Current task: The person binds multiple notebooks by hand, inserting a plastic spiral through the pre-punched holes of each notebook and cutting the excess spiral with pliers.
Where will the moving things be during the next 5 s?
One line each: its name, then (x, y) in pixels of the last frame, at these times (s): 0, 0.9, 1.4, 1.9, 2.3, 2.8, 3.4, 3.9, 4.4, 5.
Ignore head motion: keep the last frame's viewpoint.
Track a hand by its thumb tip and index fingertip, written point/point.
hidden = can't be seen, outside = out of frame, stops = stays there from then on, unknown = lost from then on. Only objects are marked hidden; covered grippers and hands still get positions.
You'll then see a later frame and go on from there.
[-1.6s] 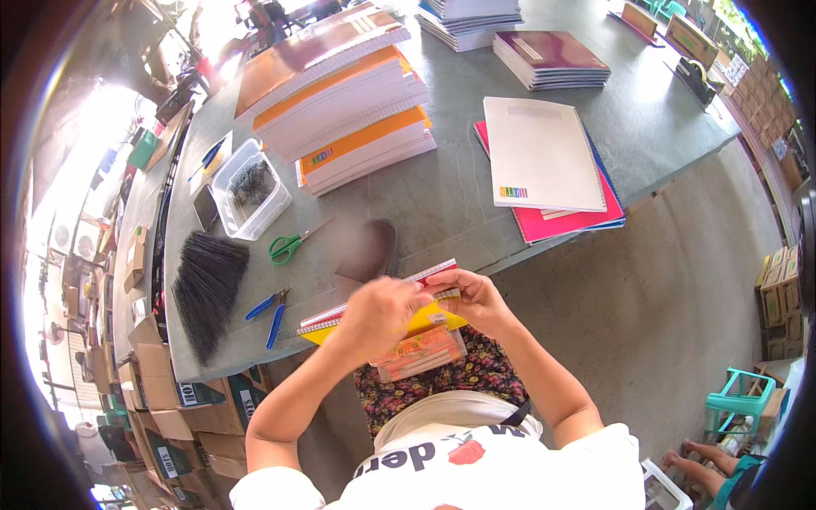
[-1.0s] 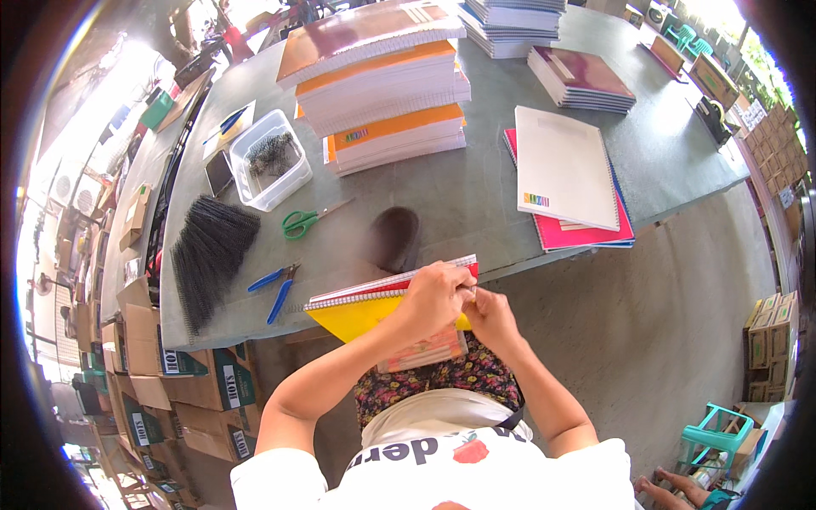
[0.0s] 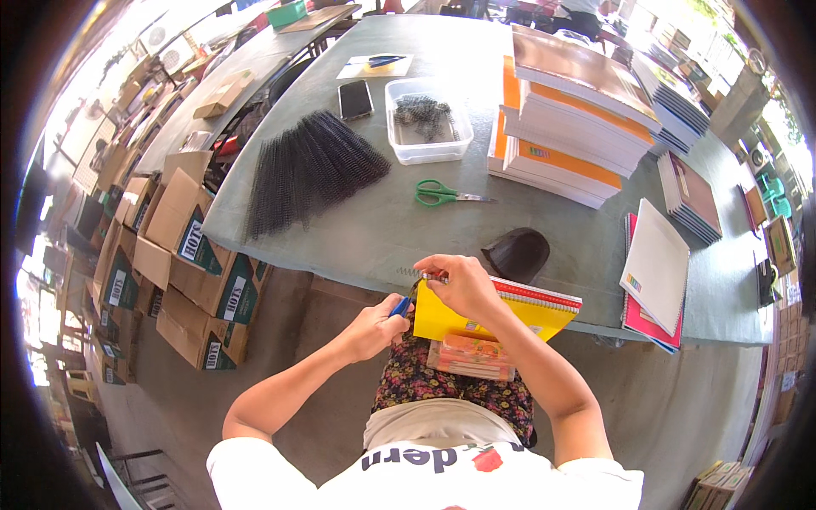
yellow spiral notebook: (495, 320) (497, 320) (511, 328) (541, 287) (705, 257) (668, 279) stops
red notebook: (520, 296) (520, 296) (520, 296) (520, 296) (520, 296) (509, 313) (503, 316) (503, 318) (480, 316) (493, 332)
blue-handled pliers: (403, 305) (403, 322) (400, 256) (395, 231) (395, 240) stops
dark rounded rubber pad: (516, 254) (516, 254) (516, 254) (516, 254) (516, 254) (516, 254) (516, 254) (516, 254) (516, 254) (538, 252)
black plastic spiral coil: hidden hidden hidden hidden hidden (224, 187) (364, 275) (408, 290) (423, 276) (424, 277)
left hand: (403, 324)/(406, 315) (410, 309)/(431, 318) (418, 272)/(416, 269) (403, 240)/(388, 223) (240, 207)/(240, 205) (214, 210)/(210, 207) (389, 282)/(391, 269) (422, 288)/(418, 296) (413, 283)/(412, 276) (538, 269)/(546, 222)
right hand: (429, 283)/(418, 266) (429, 288)/(434, 279) (425, 311)/(425, 298) (594, 299)/(589, 283) (679, 261)/(683, 249) (442, 290)/(447, 275) (435, 287)/(439, 280) (439, 290)/(434, 286) (442, 283)/(443, 272) (447, 290)/(448, 279)

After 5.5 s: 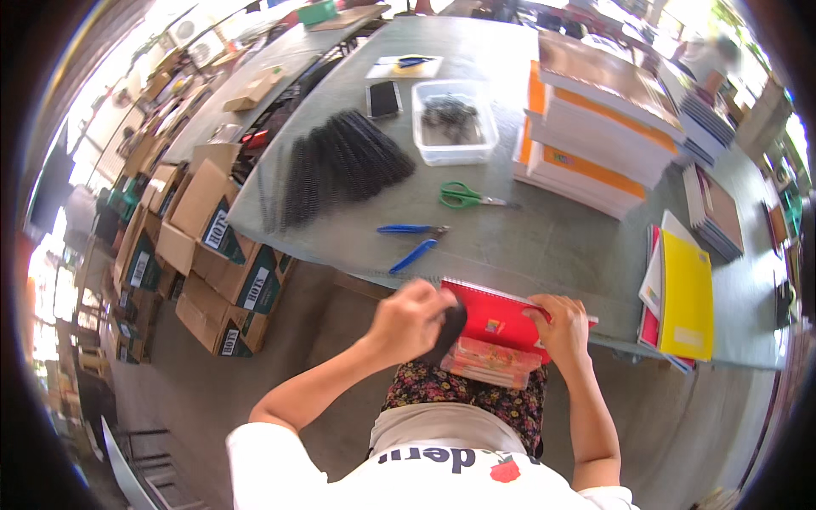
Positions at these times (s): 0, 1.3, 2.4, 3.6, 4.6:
red notebook: (504, 323) (529, 327) (523, 320) (501, 321) (503, 322)
blue-handled pliers: (417, 241) (417, 241) (417, 241) (417, 241) (420, 305)
dark rounded rubber pad: (446, 329) (504, 304) (543, 333) (546, 251) (546, 251)
black plastic spiral coil: (440, 280) (501, 287) (521, 294) (502, 297) (509, 293)
left hand: (438, 316)/(450, 301) (484, 290)/(500, 274) (535, 321)/(554, 310) (567, 341)/(572, 334) (424, 312)/(430, 313)
right hand: (527, 309)/(534, 303) (538, 319)/(544, 315) (585, 316)/(560, 317) (555, 340)/(554, 342) (449, 276)/(436, 260)

